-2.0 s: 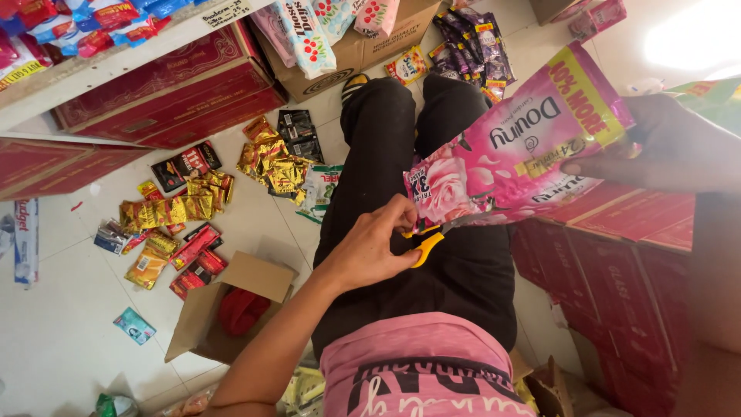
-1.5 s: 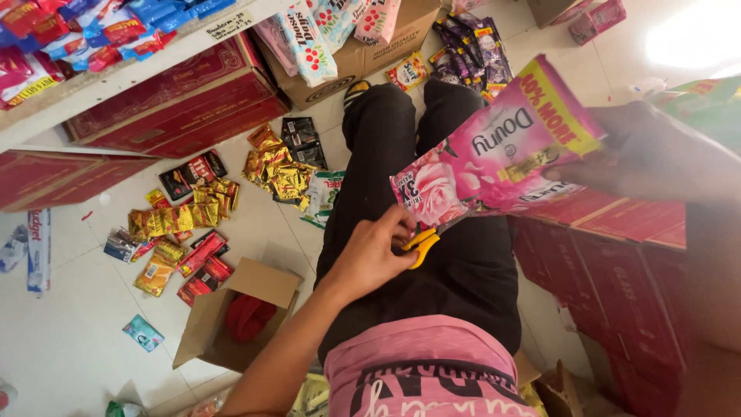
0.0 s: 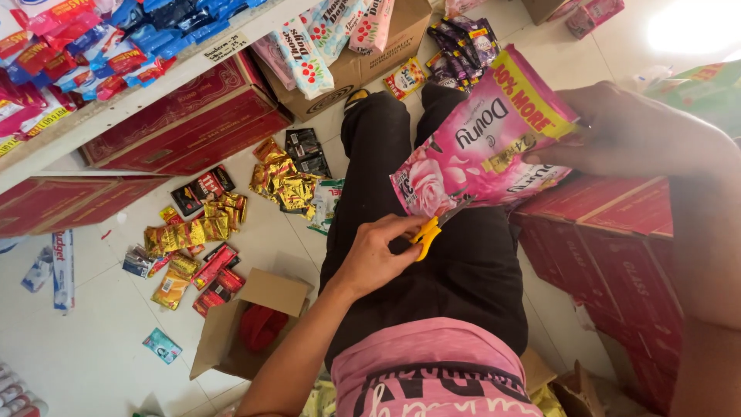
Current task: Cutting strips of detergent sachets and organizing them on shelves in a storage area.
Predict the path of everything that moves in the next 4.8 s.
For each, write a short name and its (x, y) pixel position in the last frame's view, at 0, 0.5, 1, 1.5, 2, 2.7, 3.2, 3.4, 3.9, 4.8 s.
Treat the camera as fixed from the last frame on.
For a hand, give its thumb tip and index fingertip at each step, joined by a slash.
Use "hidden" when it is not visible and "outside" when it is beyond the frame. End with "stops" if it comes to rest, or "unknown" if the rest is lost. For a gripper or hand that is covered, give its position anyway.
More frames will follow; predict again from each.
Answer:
yellow-handled scissors: (431, 231) (436, 226) (441, 222) (443, 222) (444, 220) (445, 217) (449, 218) (446, 217) (445, 208) (449, 250)
pink Downy sachet: (483, 137) (478, 142) (472, 149) (473, 153) (470, 148) (465, 152) (459, 161) (457, 159) (452, 167) (450, 200)
pink Downy sachet: (527, 183) (521, 189) (514, 192) (512, 197) (512, 200) (506, 206) (505, 213) (501, 209) (483, 189) (496, 210)
left hand: (421, 250)/(427, 218) (425, 246)/(428, 215) (430, 243)/(436, 206) (431, 244)/(437, 207) (429, 241)/(436, 209) (431, 239)/(436, 203) (435, 239)/(440, 202) (431, 235)/(438, 205) (428, 229)/(435, 203) (434, 272)/(444, 235)
right hand: (535, 157)/(528, 125) (523, 162)/(514, 131) (507, 172)/(511, 143) (509, 184)/(505, 142) (507, 183)/(511, 143) (495, 197)/(483, 144) (488, 205)/(476, 153) (490, 203)/(474, 156) (502, 182)/(486, 148) (520, 204)/(485, 180)

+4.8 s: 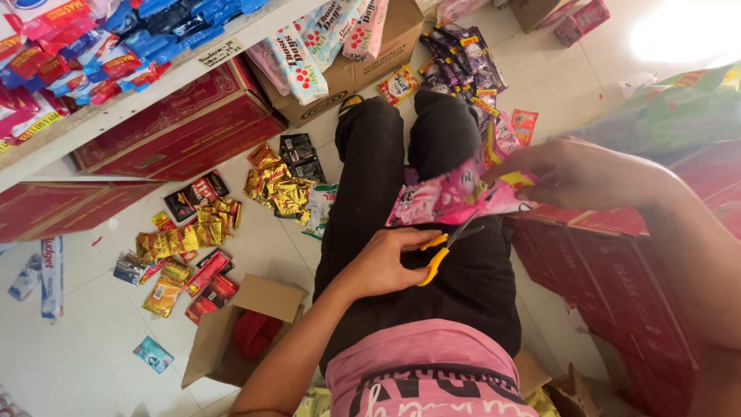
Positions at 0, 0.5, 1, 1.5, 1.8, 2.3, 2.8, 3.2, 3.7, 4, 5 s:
yellow-handled scissors: (446, 246) (454, 236) (453, 232) (451, 229) (451, 228) (419, 254) (408, 259) (408, 259) hidden hidden hidden
pink Downy sachet: (446, 195) (442, 184) (439, 183) (439, 181) (443, 182) (486, 135) (489, 142) (464, 80) (510, 26) outside outside
pink Downy sachet: (492, 204) (486, 209) (482, 211) (479, 217) (482, 221) (481, 186) (499, 183) (477, 149) (486, 124) (509, 168) (504, 185)
left hand: (431, 268)/(441, 231) (442, 260)/(451, 221) (437, 255)/(447, 223) (433, 248)/(443, 224) (433, 248)/(442, 223) (401, 264)/(408, 250) (463, 210)/(456, 123) (466, 132)/(463, 108) (498, 31)/(505, 20) outside outside
right hand: (515, 198)/(481, 175) (498, 216)/(460, 186) (487, 223)/(452, 199) (495, 228)/(449, 195) (486, 234)/(444, 196) (560, 188)/(514, 142) (517, 189)/(488, 154) (617, 55)/(592, 42) (482, 143)/(482, 139) (531, 166)/(528, 158) (508, 191)/(516, 186)

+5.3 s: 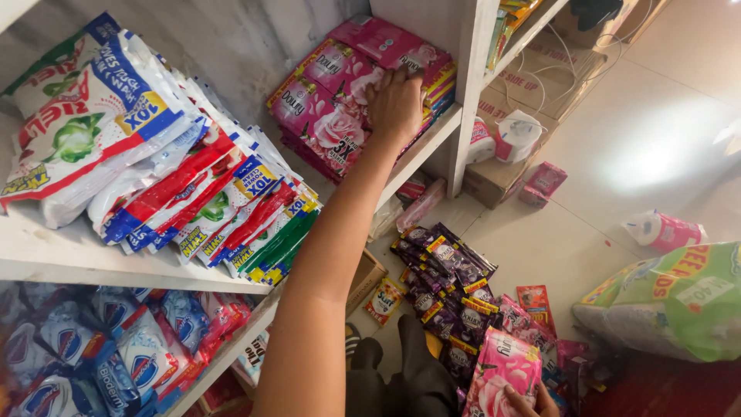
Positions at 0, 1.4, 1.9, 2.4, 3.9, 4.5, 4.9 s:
pink Downy sachet: (504, 376) (391, 67) hidden hidden hidden hidden hidden
strip of pink Downy sachets: hidden hidden (532, 311) (532, 315) outside outside outside
left hand: (424, 94)/(419, 74) (353, 48)/(326, 19) (405, 178)/(383, 150) (436, 325)/(434, 307) outside outside outside
right hand: (510, 388)/(519, 369) (527, 392)/(525, 371) (543, 367)/(546, 361) (529, 331)/(557, 313) outside outside outside

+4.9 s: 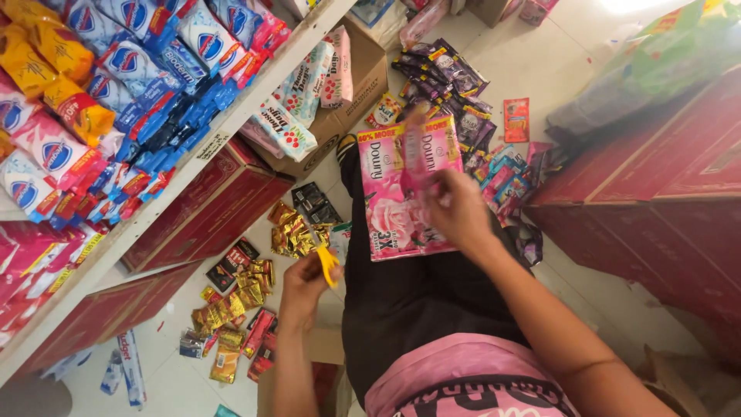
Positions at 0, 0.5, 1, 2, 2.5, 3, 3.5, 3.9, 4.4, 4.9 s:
yellow-handled scissors: (325, 261) (350, 235) (290, 258) (169, 320) (342, 223) (347, 190) (539, 311) (541, 282) (540, 273) (539, 274)
strip of pink Downy sachets: (411, 189) (408, 190) (353, 207) (244, 253) (428, 227) (432, 210) (432, 200) stops
pink Downy sachet: hidden hidden hidden hidden (529, 189) (523, 200) (524, 180) stops
left hand: (338, 271)/(334, 253) (364, 241)/(344, 220) (308, 265)/(283, 240) (204, 311)/(185, 300) (354, 230)/(337, 215) (365, 202)/(350, 187) (550, 325)/(553, 320) (564, 298)/(556, 294) (561, 289)/(550, 283) (560, 290)/(549, 286)
right hand: (427, 196)/(432, 179) (402, 209)/(411, 158) (379, 227)/(385, 164) (283, 305)/(266, 229) (555, 206)/(548, 199) (532, 218)/(520, 205) (545, 224)/(542, 181) (550, 221)/(550, 177) stops

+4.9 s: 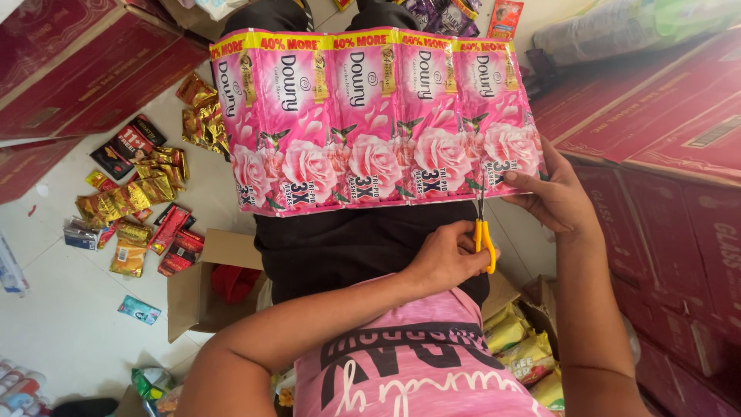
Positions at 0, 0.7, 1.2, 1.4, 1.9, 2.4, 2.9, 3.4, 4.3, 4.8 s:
yellow-handled scissors: (482, 232) (481, 231) (480, 234) (479, 234) (464, 242) (379, 119) (381, 110) (385, 97) stops
strip of pink Downy sachets: (373, 122) (373, 121) (371, 123) (370, 123) (354, 109) (374, 114) (400, 98) (393, 103) (384, 121) (383, 112)
pink Downy sachet: (498, 118) (498, 118) (496, 119) (495, 118) (472, 117) (476, 129) (505, 118) (497, 127) (496, 145) (494, 142)
left hand: (497, 252)/(488, 246) (496, 252)/(490, 247) (493, 252)/(490, 250) (492, 250)/(489, 245) (465, 268)/(461, 246) (353, 154)/(348, 146) (385, 111)/(389, 109) (500, 42)/(490, 48) (483, 96)/(471, 90) (481, 91)/(476, 84)
right hand: (512, 176)/(523, 128) (512, 177)/(522, 129) (509, 178)/(521, 130) (507, 178)/(518, 131) (495, 148)/(508, 109) (480, 51)/(473, 53) (510, 39)/(510, 35) (508, 42)/(508, 42) (499, 92)/(510, 90) (502, 102)/(509, 90)

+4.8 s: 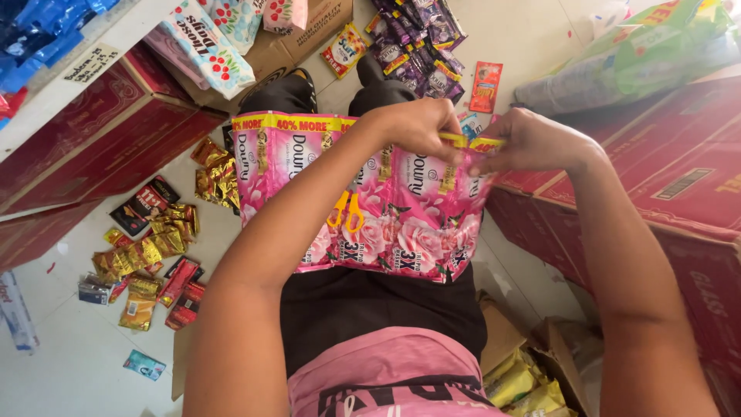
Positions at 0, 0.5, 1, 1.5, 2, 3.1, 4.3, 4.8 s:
strip of pink Downy sachets: (361, 195) (368, 199) (357, 193) (355, 194) (348, 192) (338, 198) (351, 204) (351, 204)
pink Downy sachet: (470, 206) (477, 214) (466, 214) (464, 220) (458, 230) (458, 227) (485, 119) outside
left hand: (455, 163)/(452, 153) (451, 184)/(451, 164) (446, 182)/(446, 162) (444, 188)/(445, 162) (439, 174)/(442, 152) (460, 126)/(431, 138) (468, 111)/(472, 44) outside
right hand: (474, 174)/(481, 160) (466, 187)/(487, 166) (466, 189)/(461, 168) (463, 187)/(466, 173) (478, 144)/(465, 147) (489, 190)/(466, 195) (528, 128)/(489, 126) (400, 207)/(419, 178)

